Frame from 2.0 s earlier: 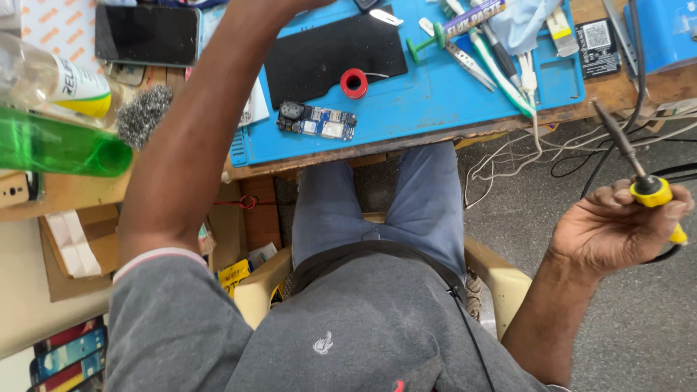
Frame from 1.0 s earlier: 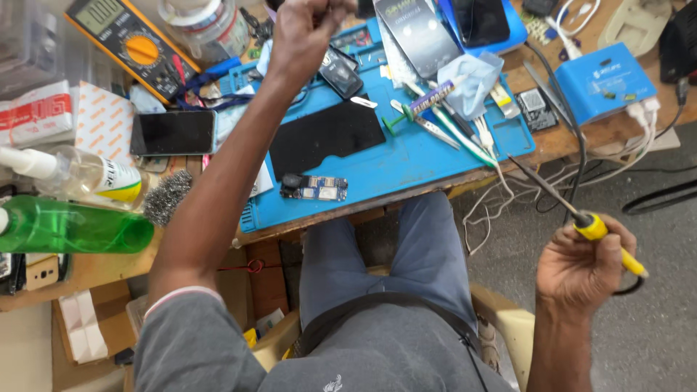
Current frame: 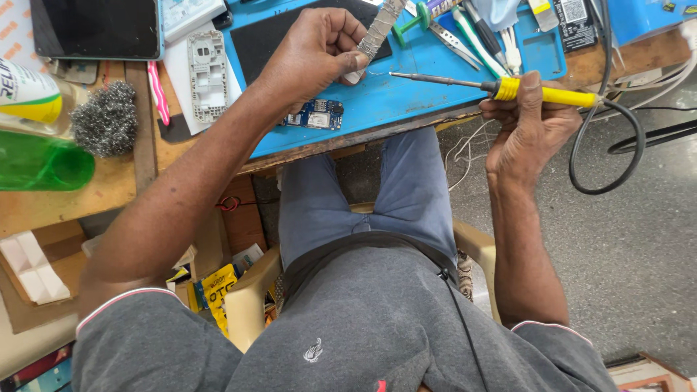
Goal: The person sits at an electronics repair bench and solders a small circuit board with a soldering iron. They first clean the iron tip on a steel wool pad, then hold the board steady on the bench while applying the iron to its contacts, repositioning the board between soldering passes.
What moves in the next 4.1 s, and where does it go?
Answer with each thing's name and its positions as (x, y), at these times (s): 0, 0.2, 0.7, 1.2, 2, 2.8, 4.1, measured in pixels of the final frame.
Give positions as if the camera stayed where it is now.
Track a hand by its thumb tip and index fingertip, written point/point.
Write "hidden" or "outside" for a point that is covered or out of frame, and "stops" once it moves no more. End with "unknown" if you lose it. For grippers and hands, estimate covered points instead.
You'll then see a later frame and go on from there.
yellow-handled soldering iron: (503, 89) (503, 88) (501, 87) (499, 88) (505, 89) (518, 85) (453, 104)
flat metal blade with white wrapping: (376, 36) (376, 37) (377, 38) (378, 40) (378, 41) (354, 28) hidden
left hand: (366, 58)/(365, 46) (367, 57)/(365, 46) (370, 58)/(367, 46) (371, 57)/(369, 48) (372, 57)/(370, 45) (319, 132)/(322, 88) (317, 133)/(318, 105)
right hand: (537, 78)/(520, 84) (534, 77)/(516, 84) (532, 77)/(514, 82) (528, 81)/(511, 85) (536, 80)/(517, 84) (563, 68)/(536, 78) (467, 99)/(477, 87)

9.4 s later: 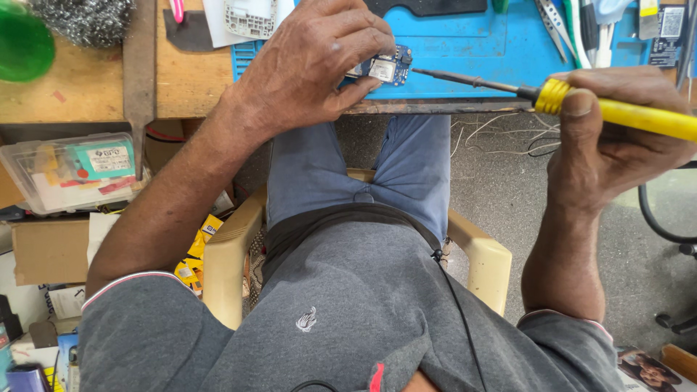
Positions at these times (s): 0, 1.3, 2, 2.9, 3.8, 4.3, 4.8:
yellow-handled soldering iron: (550, 97) (539, 105) stops
right hand: (571, 100)/(584, 86) (563, 101)/(572, 89) (562, 99)/(575, 85) (561, 102)/(570, 90) (560, 104)/(570, 91) (567, 107)/(574, 97) (565, 105)/(576, 91)

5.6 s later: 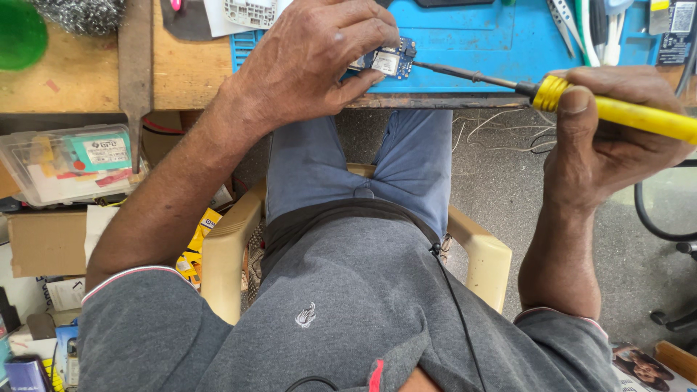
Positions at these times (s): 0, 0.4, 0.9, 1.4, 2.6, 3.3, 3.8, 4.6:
yellow-handled soldering iron: (548, 94) (547, 93) (546, 99) (685, 142) (541, 103) (546, 101) (544, 99) (551, 105)
right hand: (573, 96)/(588, 83) (573, 97)/(589, 82) (576, 100)/(586, 88) outside/(679, 143) (565, 106)/(577, 95) (574, 99)/(587, 91) (573, 96)/(582, 91) (576, 103)/(588, 96)

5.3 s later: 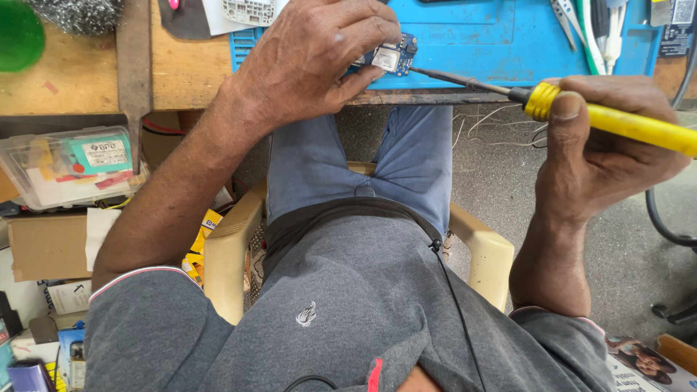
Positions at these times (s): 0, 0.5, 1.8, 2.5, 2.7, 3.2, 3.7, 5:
yellow-handled soldering iron: (541, 101) (546, 100) (549, 98) (553, 97) (549, 97) (550, 96) (560, 99) hidden
small blue circuit board: (380, 56) (380, 57) (381, 57) (381, 57) (380, 57) (381, 57) (383, 57) (367, 47)
left hand: (369, 72)/(387, 42) (371, 72)/(387, 44) (371, 73)/(388, 43) (371, 75)/(388, 44) (372, 74)/(389, 44) (373, 75)/(389, 45) (373, 75)/(391, 44) (349, 60)/(372, 34)
right hand: (567, 102)/(580, 94) (571, 99)/(581, 92) (576, 96)/(587, 93) (581, 95)/(595, 93) (577, 94)/(586, 91) (578, 95)/(590, 87) (590, 97)/(597, 89) unknown

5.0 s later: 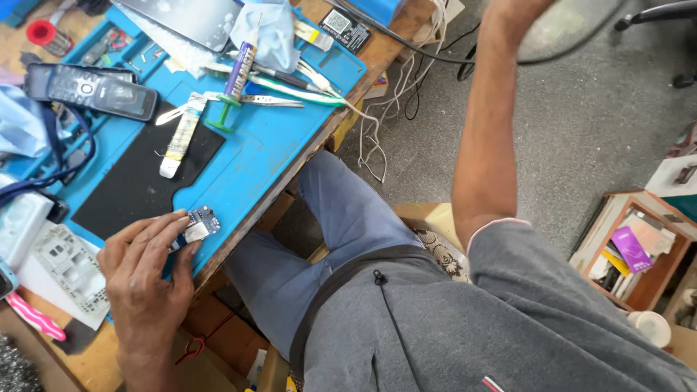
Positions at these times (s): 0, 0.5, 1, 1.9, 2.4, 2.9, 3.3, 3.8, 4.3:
small blue circuit board: (192, 230) (192, 229) (229, 228) (196, 229) stops
small black clip-like part: hidden hidden hidden hidden hidden hidden hidden outside (32, 127)
left hand: (196, 241)/(187, 220) (197, 241)/(186, 218) (224, 241)/(225, 213) unknown

